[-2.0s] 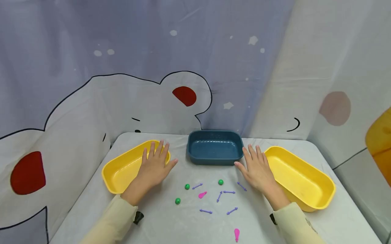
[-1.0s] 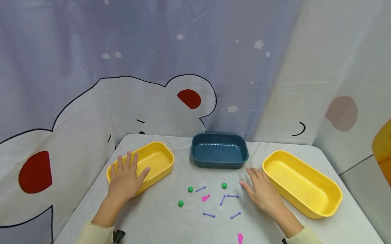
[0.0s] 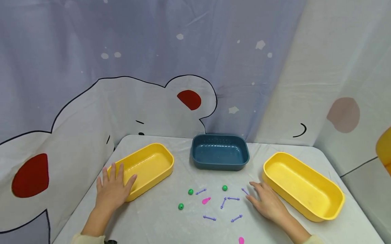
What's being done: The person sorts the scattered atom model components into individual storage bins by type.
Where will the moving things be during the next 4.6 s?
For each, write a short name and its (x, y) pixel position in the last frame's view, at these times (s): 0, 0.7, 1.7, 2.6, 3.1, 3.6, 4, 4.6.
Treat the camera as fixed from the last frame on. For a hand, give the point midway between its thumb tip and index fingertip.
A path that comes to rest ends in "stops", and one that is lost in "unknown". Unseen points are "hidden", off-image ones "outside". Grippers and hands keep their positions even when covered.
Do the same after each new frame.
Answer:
purple model bond stick: (246, 192) (246, 192) (245, 193) (243, 189) (235, 182) (226, 179) (216, 175) (202, 172)
right hand: (245, 188) (246, 195) (244, 194) (243, 190) (236, 184) (226, 181) (218, 177) (204, 172)

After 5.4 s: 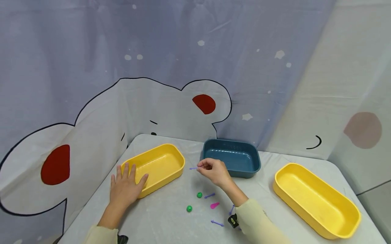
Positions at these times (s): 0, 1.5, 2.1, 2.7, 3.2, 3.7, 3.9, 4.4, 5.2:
purple model bond stick: (194, 168) (168, 156) (162, 159) stops
right hand: (196, 168) (169, 156) (174, 152) (188, 159) (205, 168) (225, 181) (231, 188) (241, 197) (243, 206)

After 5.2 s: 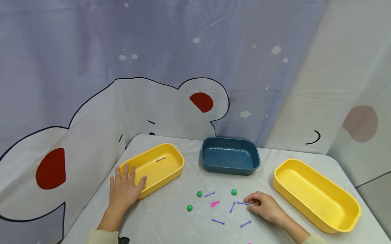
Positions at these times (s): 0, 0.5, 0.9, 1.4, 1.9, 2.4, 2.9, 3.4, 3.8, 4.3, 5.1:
purple model bond stick: (243, 203) (242, 203) (242, 201) (236, 189) (221, 184) (203, 175) (188, 167) (175, 160) (166, 159) (163, 156) (163, 160)
right hand: (243, 204) (244, 203) (244, 201) (238, 190) (223, 183) (204, 174) (190, 167) (177, 161) (168, 159) (165, 156) (175, 154)

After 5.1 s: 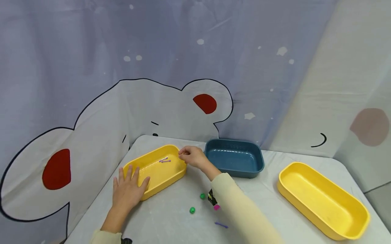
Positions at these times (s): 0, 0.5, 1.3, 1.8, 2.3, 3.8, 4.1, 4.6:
purple model bond stick: (213, 197) (213, 197) (213, 197) (213, 197) (213, 197) (208, 188) (202, 182) (191, 173)
right hand: (177, 155) (190, 164) (208, 179) (212, 188) (213, 193) (209, 187) (204, 181) (192, 172)

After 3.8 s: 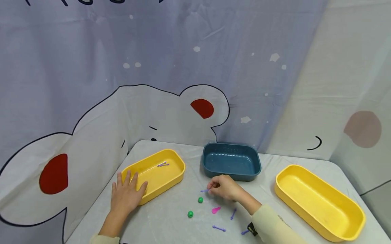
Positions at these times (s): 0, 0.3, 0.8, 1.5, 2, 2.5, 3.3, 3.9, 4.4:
purple model bond stick: (205, 191) (200, 185) (189, 176) (173, 167) (167, 164) (165, 162) stops
right hand: (207, 190) (202, 184) (190, 175) (174, 166) (168, 163) (167, 160) (177, 158) (192, 167) (202, 175)

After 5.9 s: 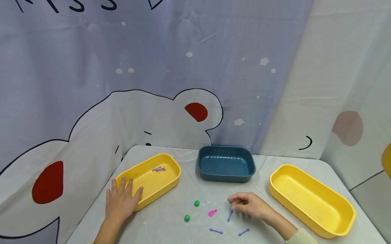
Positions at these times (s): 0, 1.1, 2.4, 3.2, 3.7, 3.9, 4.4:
purple model bond stick: (230, 216) (230, 216) (232, 214) (226, 208) (219, 200) (215, 198) (204, 192)
right hand: (228, 202) (230, 211) (236, 212) (227, 206) (221, 199) (217, 196) (206, 190)

